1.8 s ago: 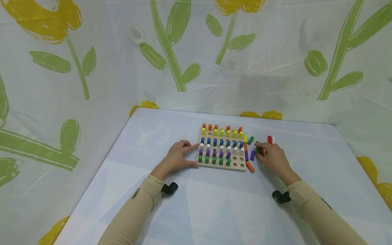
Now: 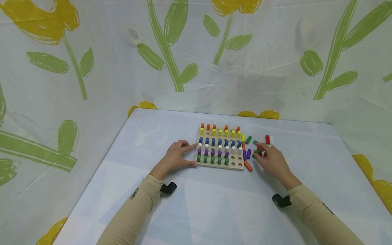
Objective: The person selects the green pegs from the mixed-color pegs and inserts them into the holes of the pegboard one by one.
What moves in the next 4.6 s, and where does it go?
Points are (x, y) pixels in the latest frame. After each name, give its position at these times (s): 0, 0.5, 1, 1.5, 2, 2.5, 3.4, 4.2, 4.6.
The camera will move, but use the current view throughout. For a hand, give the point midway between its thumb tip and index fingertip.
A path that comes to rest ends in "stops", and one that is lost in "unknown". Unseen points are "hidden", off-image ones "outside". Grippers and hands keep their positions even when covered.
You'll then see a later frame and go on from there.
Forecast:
green wooden peg: (257, 152) (256, 152) (255, 153) (256, 153) (255, 153) (253, 154) (249, 155) (242, 158) (239, 160)
right hand: (254, 150) (253, 153) (254, 154) (254, 155) (253, 155) (251, 155) (246, 157) (241, 159) (238, 160)

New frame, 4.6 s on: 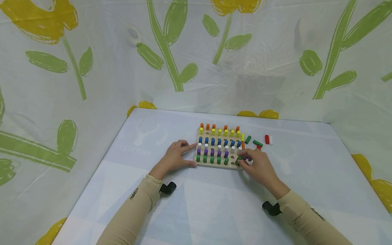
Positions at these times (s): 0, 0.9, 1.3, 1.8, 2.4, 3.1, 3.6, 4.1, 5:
right hand: (238, 159) (234, 162) (235, 162) (240, 160) (248, 155) (253, 149) (255, 145) stops

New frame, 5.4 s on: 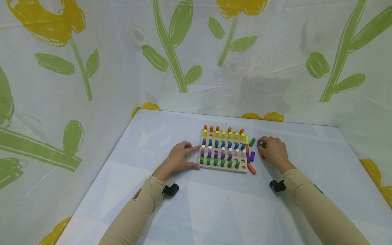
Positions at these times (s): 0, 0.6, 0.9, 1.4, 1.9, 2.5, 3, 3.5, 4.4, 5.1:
green wooden peg: (262, 144) (262, 143) (262, 142) (263, 142) (262, 143) (261, 145) (259, 147) (256, 149) (252, 154) (245, 164)
right hand: (258, 146) (259, 144) (261, 144) (262, 144) (261, 145) (259, 146) (257, 148) (254, 151) (250, 156) (244, 163)

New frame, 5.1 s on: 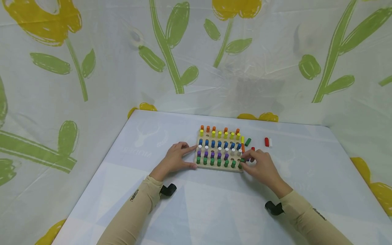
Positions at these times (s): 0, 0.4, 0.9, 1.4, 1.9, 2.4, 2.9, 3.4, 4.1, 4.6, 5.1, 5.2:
right hand: (241, 163) (240, 164) (245, 158) (249, 151) (250, 146) (249, 144) (247, 143) (246, 143) (249, 143) stops

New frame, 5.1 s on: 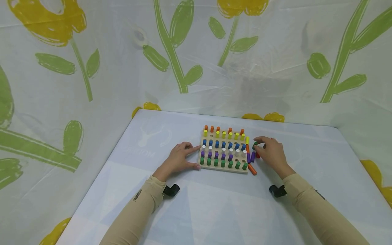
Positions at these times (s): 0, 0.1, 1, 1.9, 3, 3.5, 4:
green wooden peg: (255, 144) (255, 144) (254, 146) (252, 150) (248, 156) (246, 159) (244, 161)
right hand: (255, 144) (255, 144) (254, 145) (252, 148) (247, 155) (245, 157) (245, 158)

